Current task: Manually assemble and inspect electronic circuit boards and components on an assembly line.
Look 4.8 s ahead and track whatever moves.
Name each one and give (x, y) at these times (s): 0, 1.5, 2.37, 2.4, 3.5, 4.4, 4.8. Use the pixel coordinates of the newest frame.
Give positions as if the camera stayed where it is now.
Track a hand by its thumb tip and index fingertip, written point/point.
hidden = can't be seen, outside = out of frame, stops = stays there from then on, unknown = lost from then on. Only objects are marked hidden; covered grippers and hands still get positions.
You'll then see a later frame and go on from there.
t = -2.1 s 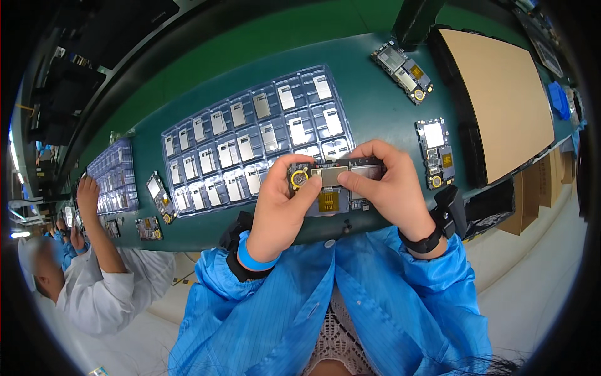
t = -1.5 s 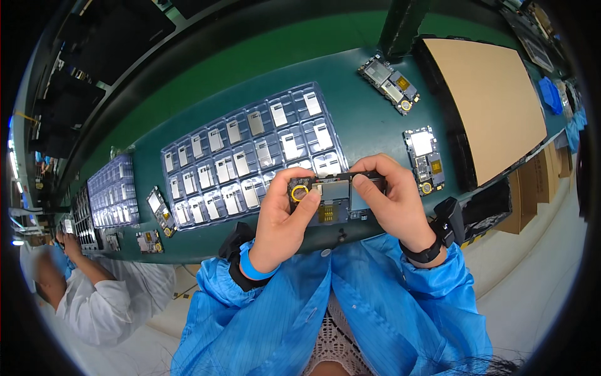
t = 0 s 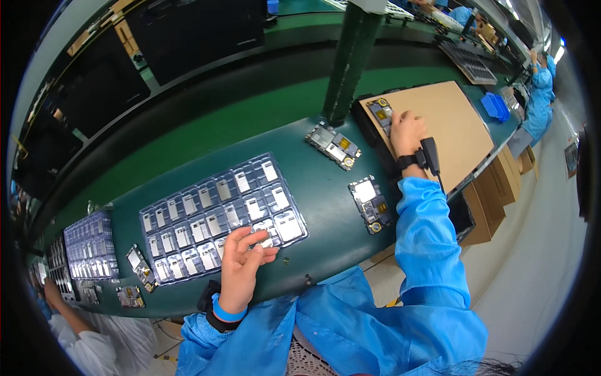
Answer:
circuit board: (333, 146) (264, 231) (252, 240) (252, 238) (252, 232) (252, 240) (250, 238)
small metal shield cover: hidden (252, 235) (260, 248) (261, 247) (265, 236) stops
left hand: (255, 247)/(248, 228) (243, 254)/(243, 240) (233, 245)/(245, 228) (234, 244)/(246, 228) (240, 248)/(244, 231) (256, 268)/(238, 242) (250, 267)/(237, 247)
right hand: (395, 115)/(404, 119) (290, 218)/(292, 206) (272, 253)/(268, 242) (272, 252)/(268, 241) (279, 249)/(283, 230) (263, 245)/(272, 225) (265, 246)/(274, 228)

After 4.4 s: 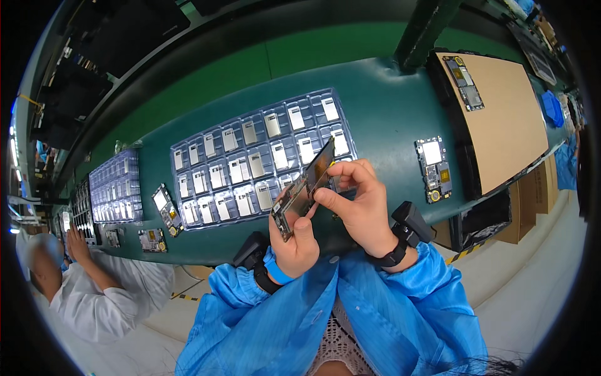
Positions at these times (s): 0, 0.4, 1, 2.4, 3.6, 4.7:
circuit board: (304, 188) (303, 186) (304, 188) (314, 173) (315, 167) (329, 178)
small metal shield cover: (317, 186) (320, 185) (323, 185) (333, 184) (328, 177) (345, 186)
left hand: (304, 222)/(287, 188) (299, 221)/(286, 195) (292, 219)/(286, 199) (292, 181)/(305, 161) (291, 173)/(300, 153) (302, 183)/(313, 165)
right hand: (316, 195)/(331, 174) (320, 197)/(334, 177) (320, 198)/(335, 175) (335, 195)/(346, 182) (338, 187)/(344, 170) (335, 197)/(343, 187)

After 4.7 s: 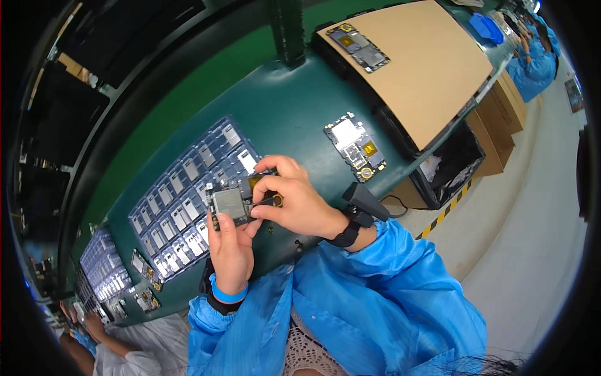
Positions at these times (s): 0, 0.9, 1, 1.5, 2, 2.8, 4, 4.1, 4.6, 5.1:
circuit board: (244, 199) (268, 212) (259, 205) (231, 207) (235, 218) (236, 219) (243, 218) (241, 217) (238, 211) (233, 213)
small metal shield cover: (264, 201) (286, 189) (288, 188) (298, 182) (300, 168) (244, 203) (240, 212) (241, 212) (238, 214) (236, 215)
left hand: (219, 214)/(227, 193) (266, 192)/(262, 181) (234, 182)/(228, 164) (206, 217)/(207, 202) (208, 226)/(216, 211) (222, 230)/(230, 209) (231, 230)/(237, 213) (229, 230)/(235, 212) (230, 229)/(232, 213) (229, 226)/(225, 223)
right hand: (259, 214)/(260, 202) (278, 190)/(273, 160) (271, 181)/(269, 168) (306, 193)/(311, 177) (304, 173)/(309, 160) (250, 211)/(247, 199) (245, 208)/(246, 198) (246, 207)/(246, 199) (243, 206)/(246, 198) (242, 208)/(254, 200)

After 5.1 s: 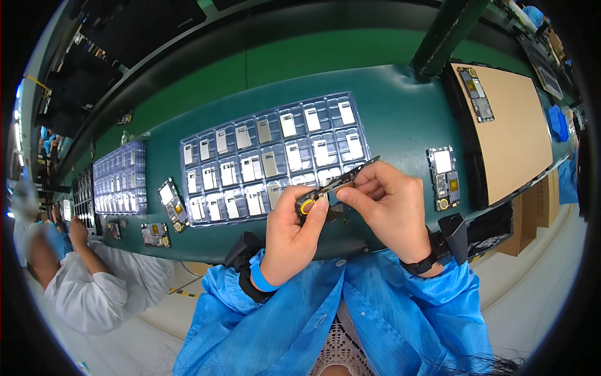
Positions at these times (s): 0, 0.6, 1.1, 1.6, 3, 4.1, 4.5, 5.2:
circuit board: (334, 190) (341, 195) (341, 204) (340, 201) (506, 97) (491, 93) stops
circuit board: (443, 178) (443, 178) (443, 178) (443, 178) (443, 178) (412, 166) (300, 168) (220, 167)
small metal shield cover: (336, 194) (333, 196) (335, 200) (337, 194) (506, 91) hidden hidden hidden
left hand: (324, 202)/(319, 197) (322, 201)/(318, 195) (324, 201)/(321, 201) (323, 190)/(326, 189) (334, 179)/(332, 158) (315, 211)/(316, 192) (290, 202)/(283, 178) (205, 196)/(201, 180)
right hand: (347, 189)/(361, 186) (354, 181)/(373, 168) (346, 195)/(359, 181) (348, 194)/(357, 179) (513, 104)/(510, 104) (421, 162)/(429, 165) (322, 167)/(317, 174) (332, 194)/(346, 181)

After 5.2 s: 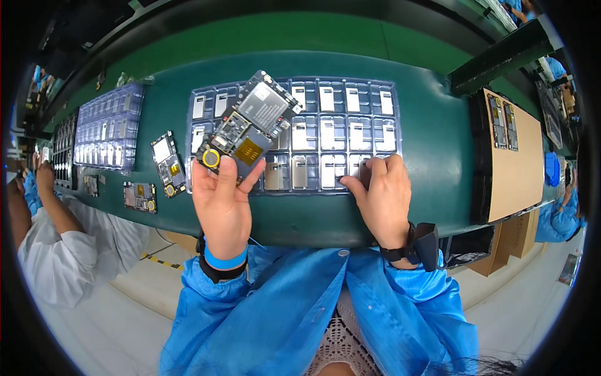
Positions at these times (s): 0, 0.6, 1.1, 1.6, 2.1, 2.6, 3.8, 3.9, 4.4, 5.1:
circuit board: (248, 127) (318, 160) (353, 179) (358, 187) (357, 188) (356, 187) (363, 193) (367, 192) (372, 195) (379, 187)
small metal shield cover: (358, 169) (378, 167) (367, 181) (362, 180) (361, 180) (361, 179) (359, 187) (358, 188) (360, 190) (368, 179)
left hand: (224, 159)/(220, 139) (294, 169)/(290, 147) (336, 188)/(331, 157) (348, 197)/(343, 164) (349, 197)/(344, 164) (348, 197)/(344, 165) (346, 197)/(337, 172) (346, 197)/(336, 172) (345, 193)/(339, 174) (358, 183)/(350, 166)
right hand: (354, 181)/(372, 171) (381, 174)/(387, 173) (382, 180)/(381, 169) (374, 180)/(375, 173) (375, 178)/(376, 173) (373, 178)/(378, 172) (374, 184)/(388, 181) (378, 181)/(399, 164) (376, 187)/(389, 173) (384, 182)/(394, 170)

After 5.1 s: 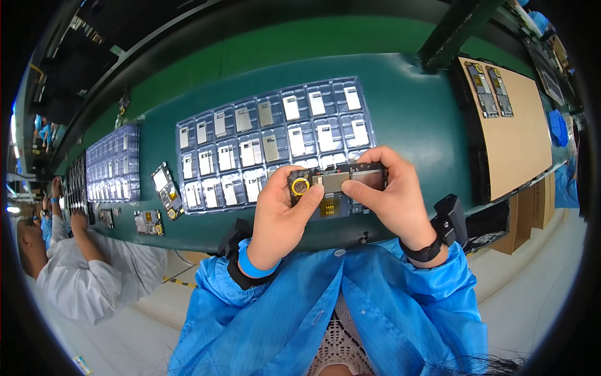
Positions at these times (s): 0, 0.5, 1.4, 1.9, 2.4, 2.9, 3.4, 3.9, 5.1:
circuit board: (338, 189) (477, 92) (506, 94) stops
circuit board: (167, 190) (167, 190) (167, 190) (173, 186) (229, 183) (226, 163) (165, 176) (279, 186) (306, 195)
small metal shield cover: (333, 182) (477, 81) hidden hidden hidden hidden hidden hidden hidden
small metal shield cover: hidden hidden hidden hidden hidden hidden (262, 150) (299, 180) (308, 188)
left hand: (321, 188)/(313, 173) (317, 184)/(305, 150) (168, 175)/(154, 171) (186, 190)/(160, 192) (216, 204)/(202, 181) (208, 190)/(193, 170) (160, 206)/(148, 194) (264, 207)/(248, 172) (296, 209)/(286, 174)
right hand: (350, 182)/(360, 168) (500, 108)/(495, 99) (536, 83)/(535, 75) (357, 102)/(359, 77) (284, 197)/(279, 152) (322, 149)/(322, 147) (265, 160)/(277, 151) (316, 177)/(311, 165) (322, 184)/(321, 179)

